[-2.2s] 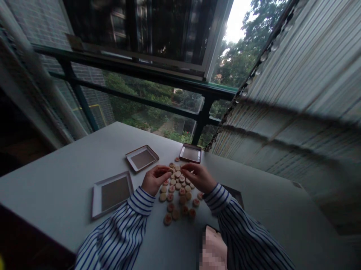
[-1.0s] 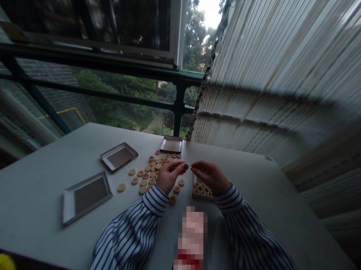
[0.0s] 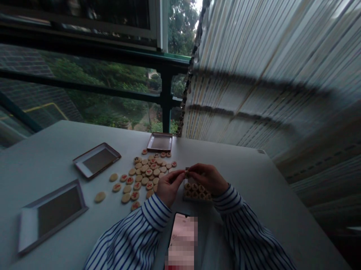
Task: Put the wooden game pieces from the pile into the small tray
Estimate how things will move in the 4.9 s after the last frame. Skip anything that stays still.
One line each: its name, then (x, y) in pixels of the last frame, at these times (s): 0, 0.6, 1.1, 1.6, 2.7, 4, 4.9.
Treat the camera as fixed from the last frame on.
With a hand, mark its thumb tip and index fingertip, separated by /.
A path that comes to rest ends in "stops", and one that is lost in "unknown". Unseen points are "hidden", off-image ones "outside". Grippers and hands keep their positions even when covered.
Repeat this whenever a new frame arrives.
round wooden game piece: (186, 173) (184, 174) (185, 173) (185, 174) (185, 173) (185, 174) (198, 170)
right hand: (190, 173)/(187, 172) (189, 175)/(185, 173) (188, 175)/(185, 173) (189, 176)/(184, 173) (188, 174)/(186, 172) (186, 180)/(184, 171) (198, 175)/(196, 170)

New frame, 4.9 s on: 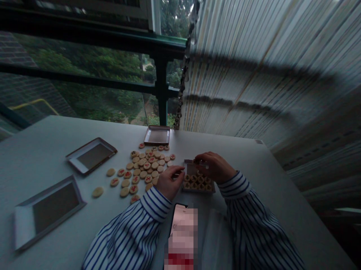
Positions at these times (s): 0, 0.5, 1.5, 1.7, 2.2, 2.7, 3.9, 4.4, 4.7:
round wooden game piece: (196, 161) (193, 168) (193, 170) stops
left hand: (185, 174)/(186, 169) (185, 176)/(188, 171) (182, 175)/(187, 171) (182, 175)/(187, 172) (183, 175)/(187, 171) (182, 175)/(186, 171) (182, 174)/(187, 170) (174, 166)/(175, 161) (172, 167)/(174, 161)
right hand: (197, 166)/(194, 162) (194, 171)/(194, 168) (194, 172)/(193, 169) (194, 171)/(193, 168) (195, 172)/(193, 172) (195, 173)/(193, 172) (199, 169)/(197, 167) (207, 159)/(203, 156) (209, 159)/(204, 155)

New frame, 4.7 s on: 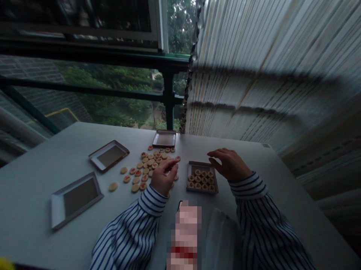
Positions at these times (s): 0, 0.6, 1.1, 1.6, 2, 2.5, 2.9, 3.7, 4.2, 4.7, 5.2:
left hand: (177, 166)/(178, 161) (143, 162)/(144, 157) (123, 160)/(123, 156) (119, 161)/(120, 157) (131, 150)/(134, 146) (138, 158)/(141, 154) (141, 159)/(144, 155) (142, 159)/(144, 156) (141, 159)/(144, 155) (144, 159)/(145, 155) (154, 160)/(155, 156)
right hand: (211, 159)/(207, 156) (207, 159)/(202, 153) (200, 160)/(197, 156) (186, 159)/(182, 154) (180, 154)/(178, 151) (175, 151)/(176, 149) (172, 151)/(175, 149) (173, 150)/(174, 150) (174, 149)/(176, 149) (177, 150)/(179, 149) (178, 155)/(179, 153)

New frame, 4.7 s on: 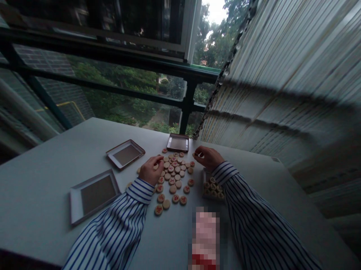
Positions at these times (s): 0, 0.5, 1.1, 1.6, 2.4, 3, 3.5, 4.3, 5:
round wooden game piece: (195, 155) (197, 159) (203, 162) (205, 166) (205, 170) (206, 171) (208, 170) hidden hidden
left hand: (163, 162)/(164, 158) (175, 164)/(175, 160) (194, 166)/(193, 162) (206, 166)/(204, 164) (204, 170)/(203, 168) (205, 171)/(204, 169) (207, 186)/(205, 172) (207, 197)/(206, 176) (207, 197)/(207, 176)
right hand: (195, 156)/(196, 155) (197, 161)/(198, 159) (203, 165)/(204, 162) (206, 170)/(206, 166) (208, 175)/(205, 170) (208, 176)/(205, 171) (211, 175)/(208, 170) (208, 179)/(207, 175) (207, 179)/(207, 177)

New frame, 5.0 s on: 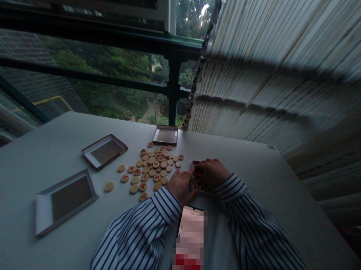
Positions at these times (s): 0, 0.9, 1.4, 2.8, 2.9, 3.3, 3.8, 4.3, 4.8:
left hand: (195, 192)/(195, 170) (195, 191)/(195, 170) (195, 192)/(195, 170) (189, 179)/(189, 165) (182, 170)/(182, 159) (159, 145)/(160, 141) (165, 146)/(163, 145) stops
right hand: (196, 173)/(196, 171) (197, 173)/(195, 172) (198, 174)/(195, 173) (199, 168)/(196, 164) (200, 166)/(197, 164) (192, 156)/(189, 154) (180, 150)/(179, 149) (178, 149)/(177, 146) (177, 149)/(176, 146)

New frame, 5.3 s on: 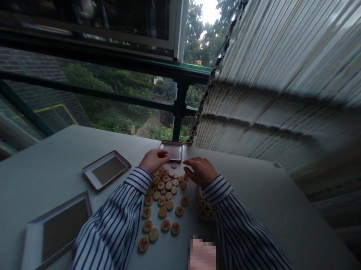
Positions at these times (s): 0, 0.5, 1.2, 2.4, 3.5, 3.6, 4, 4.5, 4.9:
round wooden game piece: (167, 155) (169, 150) (182, 167) (206, 198) (205, 194) (204, 194) (205, 192) (205, 189) (203, 189)
left hand: (170, 157)/(168, 154) (170, 149)/(169, 145) (185, 170)/(182, 161) (209, 202)/(205, 193) (203, 193)/(201, 190) (203, 194)/(201, 190) (203, 194)/(201, 190) (200, 198)/(200, 191) (201, 201)/(202, 193)
right hand: (185, 168)/(183, 164) (192, 168)/(190, 163) (210, 183)/(206, 175) (218, 191)/(212, 182) (209, 200)/(202, 191) (207, 200)/(202, 191) (208, 197)/(205, 190) (207, 190)/(208, 187) (205, 188)/(208, 187)

